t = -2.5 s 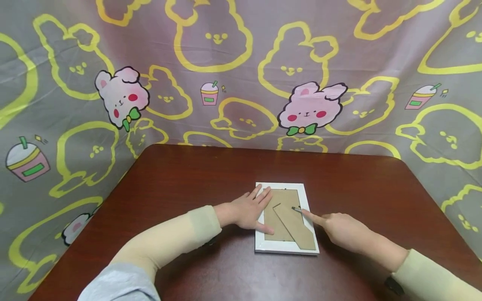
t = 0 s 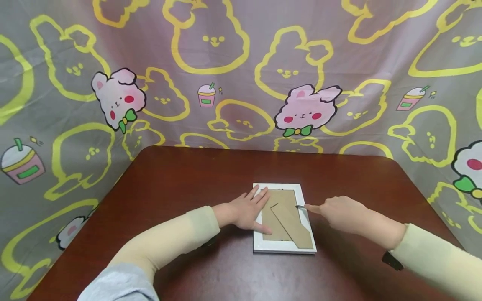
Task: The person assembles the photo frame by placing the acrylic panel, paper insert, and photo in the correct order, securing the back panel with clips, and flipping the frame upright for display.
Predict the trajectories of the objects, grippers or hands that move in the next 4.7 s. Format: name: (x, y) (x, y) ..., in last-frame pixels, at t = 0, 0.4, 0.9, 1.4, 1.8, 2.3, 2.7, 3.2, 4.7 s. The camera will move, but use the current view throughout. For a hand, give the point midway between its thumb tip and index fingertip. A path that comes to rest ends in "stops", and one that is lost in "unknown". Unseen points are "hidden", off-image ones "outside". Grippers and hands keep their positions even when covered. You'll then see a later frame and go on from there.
black and yellow screwdriver: (339, 216) (332, 204) (326, 195) (323, 196) (323, 198) (322, 197) (323, 197) (322, 196) (323, 201)
right hand: (318, 211) (310, 196) (301, 188) (299, 191) (299, 195) (299, 195) stops

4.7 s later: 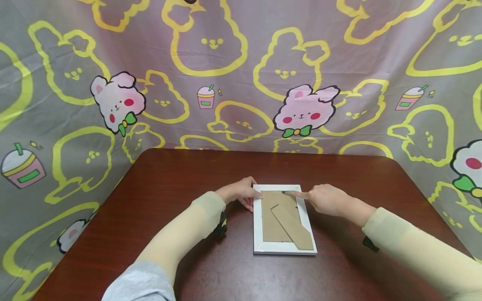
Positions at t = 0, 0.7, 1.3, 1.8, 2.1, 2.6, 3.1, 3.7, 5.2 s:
black and yellow screwdriver: (323, 201) (324, 204) (316, 210) (303, 210) stops
right hand: (302, 197) (301, 198) (295, 206) (287, 213) stops

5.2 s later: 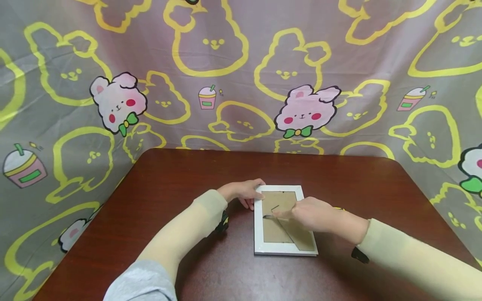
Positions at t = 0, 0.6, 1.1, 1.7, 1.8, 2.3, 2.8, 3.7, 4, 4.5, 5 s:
black and yellow screwdriver: (305, 214) (319, 213) (334, 223) (343, 244) (344, 247) (341, 251) (337, 243) stops
right hand: (288, 216) (299, 209) (306, 218) (316, 237) (317, 241) (313, 248) (314, 242) (314, 244) (314, 243) (311, 243) (308, 244)

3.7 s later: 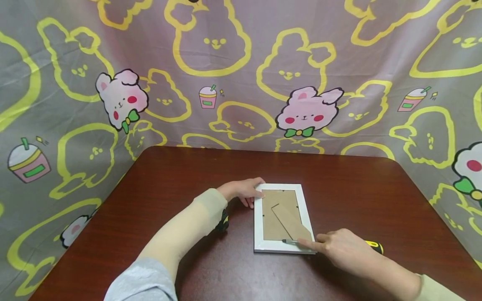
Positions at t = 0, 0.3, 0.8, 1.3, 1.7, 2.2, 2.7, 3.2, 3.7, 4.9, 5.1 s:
black and yellow screwdriver: (334, 245) (333, 246) (332, 246) (332, 246) (333, 245) (336, 217) (341, 197) (339, 199) (344, 203) stops
right hand: (312, 244) (313, 244) (310, 244) (306, 244) (307, 241) (313, 208) (326, 182) (330, 182) (333, 186) stops

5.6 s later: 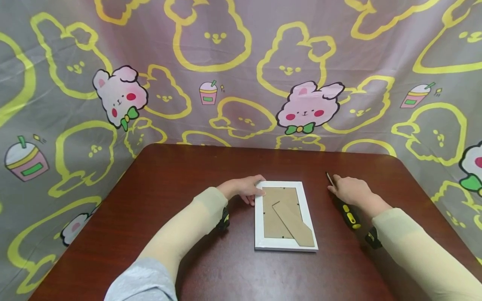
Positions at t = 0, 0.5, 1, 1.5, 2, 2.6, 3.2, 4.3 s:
white photo frame: (284, 214) (284, 214) (284, 214) (284, 214) (284, 214) (282, 212) (282, 209) (274, 189)
left hand: (266, 189) (266, 189) (258, 183) (255, 196) (260, 200) (260, 197) (261, 193) (258, 172)
right hand: (333, 186) (330, 174) (314, 190) (304, 197) (300, 199) (300, 200) (301, 198) (293, 181)

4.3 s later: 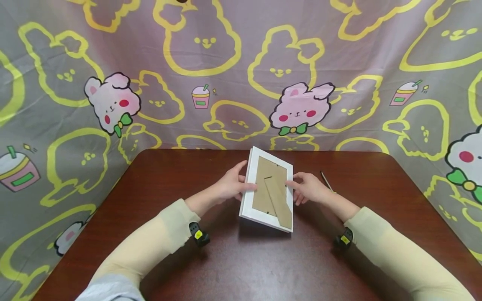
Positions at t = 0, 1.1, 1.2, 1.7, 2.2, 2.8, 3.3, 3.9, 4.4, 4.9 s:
white photo frame: (269, 190) (265, 192) (265, 193) (264, 195) (263, 197) (259, 194) (252, 180) (258, 174) (260, 178) (264, 180)
left hand: (252, 174) (260, 178) (260, 178) (261, 181) (261, 181) (262, 179) (245, 162) (239, 185) (239, 196) (240, 192)
right hand: (288, 181) (269, 154) (266, 155) (266, 164) (267, 167) (269, 166) (277, 153) (282, 149) (285, 156) (291, 160)

